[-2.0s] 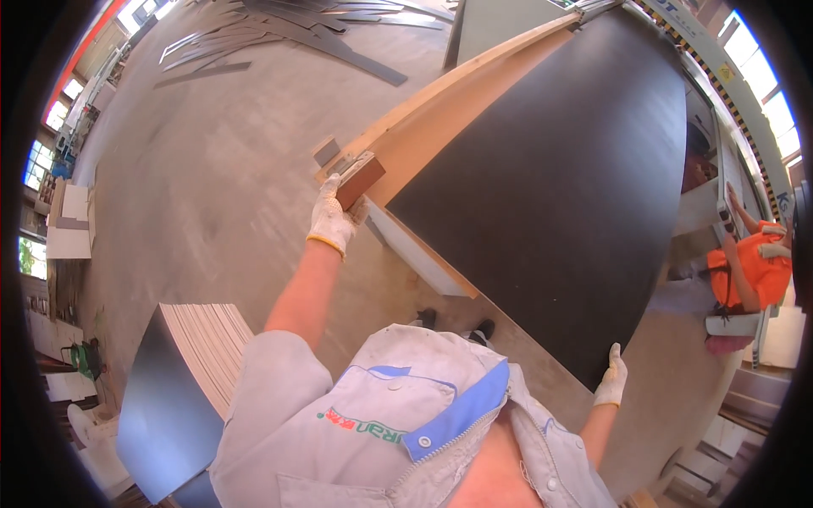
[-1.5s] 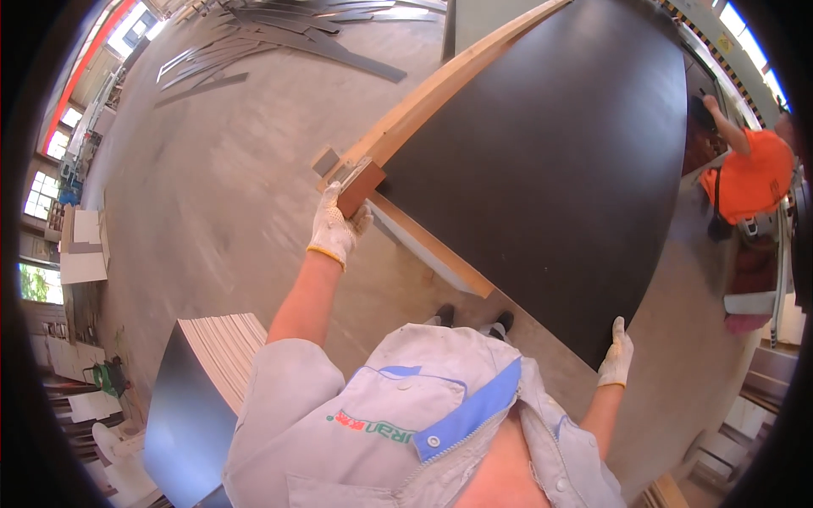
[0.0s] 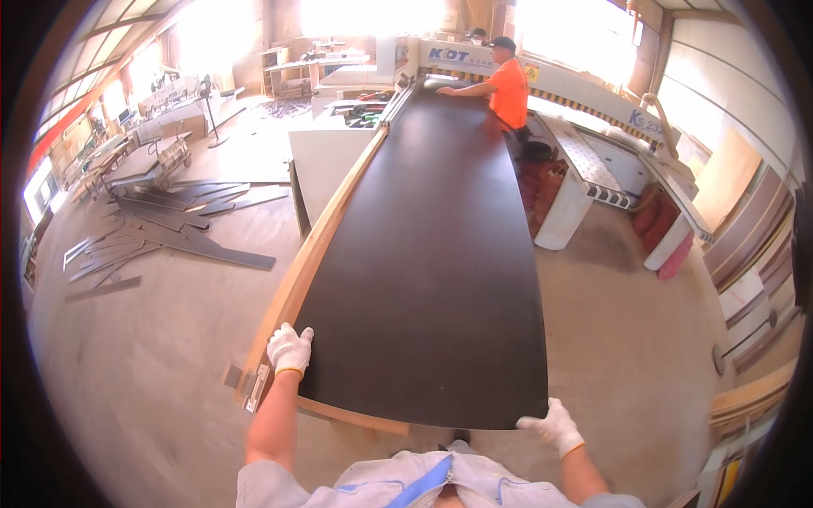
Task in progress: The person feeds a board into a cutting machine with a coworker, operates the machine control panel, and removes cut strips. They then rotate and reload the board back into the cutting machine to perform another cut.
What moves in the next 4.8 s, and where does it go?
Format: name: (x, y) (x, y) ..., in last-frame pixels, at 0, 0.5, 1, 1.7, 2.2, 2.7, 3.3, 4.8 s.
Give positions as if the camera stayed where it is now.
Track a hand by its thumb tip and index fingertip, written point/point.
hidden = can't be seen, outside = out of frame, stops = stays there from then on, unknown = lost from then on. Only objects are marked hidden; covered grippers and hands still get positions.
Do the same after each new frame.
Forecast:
large black laminated board: (432, 241) (428, 236) (432, 235) (432, 238) (432, 240) (430, 239) (431, 244) (449, 250)
right hand: (523, 423)/(545, 404) (522, 389)/(547, 393) (531, 381)/(544, 393) (535, 379)/(544, 392) (535, 379)/(543, 393) (534, 380)/(542, 394) (533, 383)/(548, 388) (532, 400)/(550, 403)

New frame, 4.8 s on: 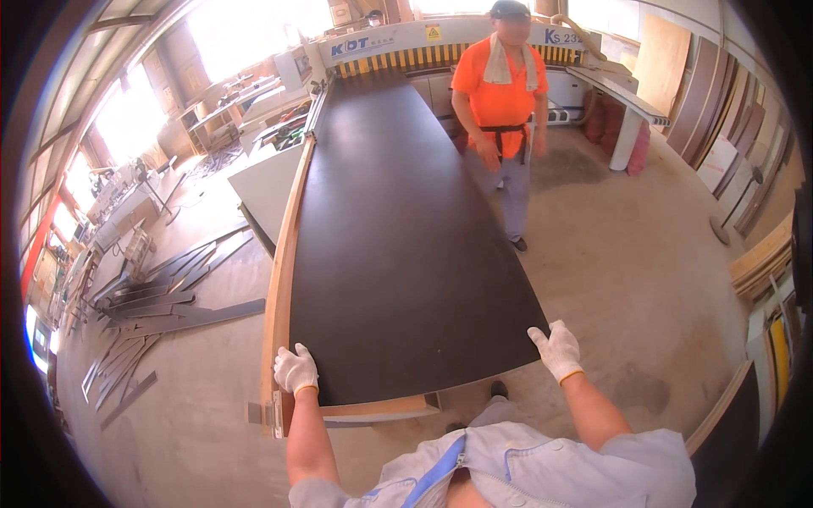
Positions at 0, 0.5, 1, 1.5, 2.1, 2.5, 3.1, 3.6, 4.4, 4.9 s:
large black laminated board: (394, 222) (393, 224) (392, 225) (386, 220) (384, 222) (388, 222) (387, 217) (410, 213) (581, 191) (594, 156)
left hand: (297, 345)/(285, 354) (297, 347)/(285, 355) (297, 346)/(286, 354) (297, 345)/(286, 353) (297, 346)/(285, 354) (296, 347)/(285, 355) (296, 344)/(285, 351) (311, 345)/(298, 350) (586, 325)/(555, 334) (659, 253)/(656, 266)
right hand: (531, 330)/(553, 327) (530, 330)/(551, 328) (530, 330)/(551, 327) (530, 327)/(547, 328) (530, 328)/(548, 327) (533, 327)/(549, 329) (542, 334)/(540, 332) (517, 341)/(506, 343) (669, 258)/(661, 257) (688, 256)/(682, 259)

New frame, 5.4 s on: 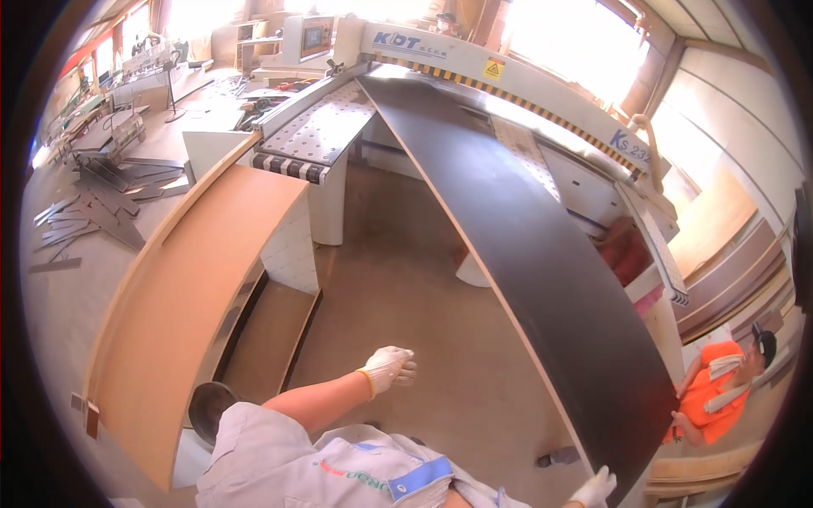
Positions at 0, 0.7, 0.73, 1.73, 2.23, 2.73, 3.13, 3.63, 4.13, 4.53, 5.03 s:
large black laminated board: (533, 241) (490, 143) (483, 140) (429, 130) (392, 155) (383, 184) (377, 206) (349, 208) (339, 207) (339, 199) (332, 213)
left hand: (411, 350)/(404, 356) (420, 162)/(420, 171) (419, 156)/(418, 166) (425, 157)/(424, 167) (329, 189)/(331, 204) (261, 262)/(262, 264) (247, 311)/(254, 313) (260, 313)/(264, 317) (280, 316)/(286, 321) (284, 307)/(279, 309) (273, 320)/(279, 329)
right hand: (608, 468)/(610, 471) (542, 231)/(546, 230) (536, 227)/(539, 227) (464, 199)/(463, 200) (456, 204)/(447, 211) (444, 244)/(439, 247) (424, 264)/(420, 265) (320, 300)/(321, 302) (345, 323)/(349, 326) (350, 321)/(353, 324) (388, 343)/(385, 348)

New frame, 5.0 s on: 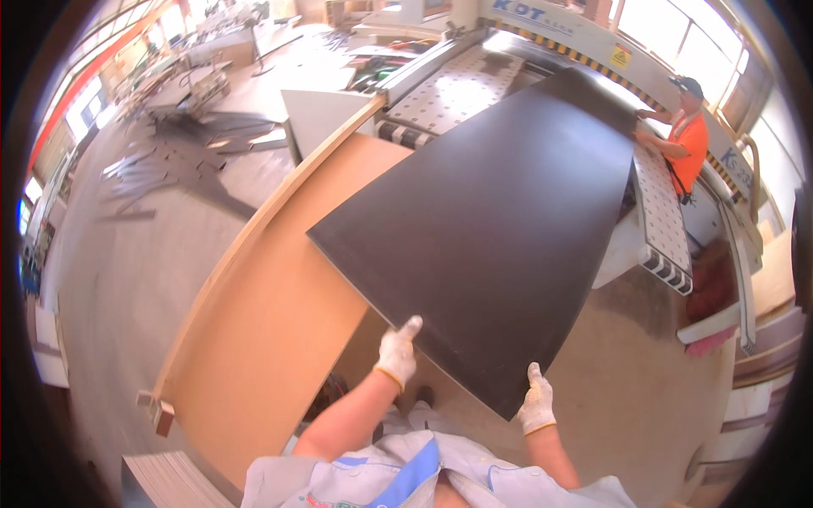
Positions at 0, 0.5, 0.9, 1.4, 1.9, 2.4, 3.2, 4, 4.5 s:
large black laminated board: (502, 210) (412, 244) (350, 310) (288, 362) (336, 325) (272, 374) (269, 392) (274, 362) (273, 344)
hinged brown wooden stop block: (163, 418) (163, 418) (163, 418) (163, 418) (152, 402) hidden hidden (147, 398) (147, 398)
left hand: (418, 319)/(415, 324) (365, 334)/(365, 340) (315, 429)/(324, 430) (197, 390)/(193, 374) (169, 387)/(169, 382) (185, 365)/(186, 349) (182, 377)/(182, 364) (188, 367)/(185, 359) (192, 363)/(185, 359)
right hand: (532, 362)/(523, 363) (508, 386)/(493, 382) (474, 450)/(468, 442) (409, 484)/(405, 472) (430, 486)/(435, 475) (418, 492)/(422, 481) (407, 506)/(416, 496) (404, 506)/(415, 507) outside

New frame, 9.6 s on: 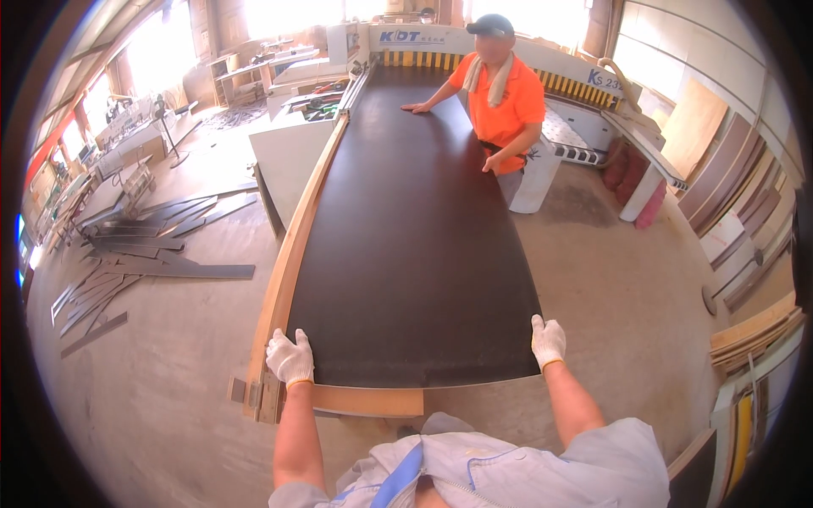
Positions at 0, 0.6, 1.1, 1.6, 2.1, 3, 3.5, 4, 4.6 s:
large black laminated board: (409, 216) (408, 217) (407, 216) (407, 217) (409, 216) (447, 210) (463, 260) (496, 411) outside
left hand: (299, 332)/(279, 333) (298, 332)/(278, 333) (299, 333)/(279, 333) (298, 333)/(279, 333) (297, 333)/(278, 333) (308, 334)/(288, 339) (345, 366)/(327, 369) (369, 474)/(356, 478) outside
right hand: (536, 316)/(544, 330) (536, 317)/(546, 327) (536, 317)/(544, 327) (536, 317)/(546, 327) (537, 318)/(546, 327) (545, 327)/(537, 344) (568, 327)/(563, 336) unknown

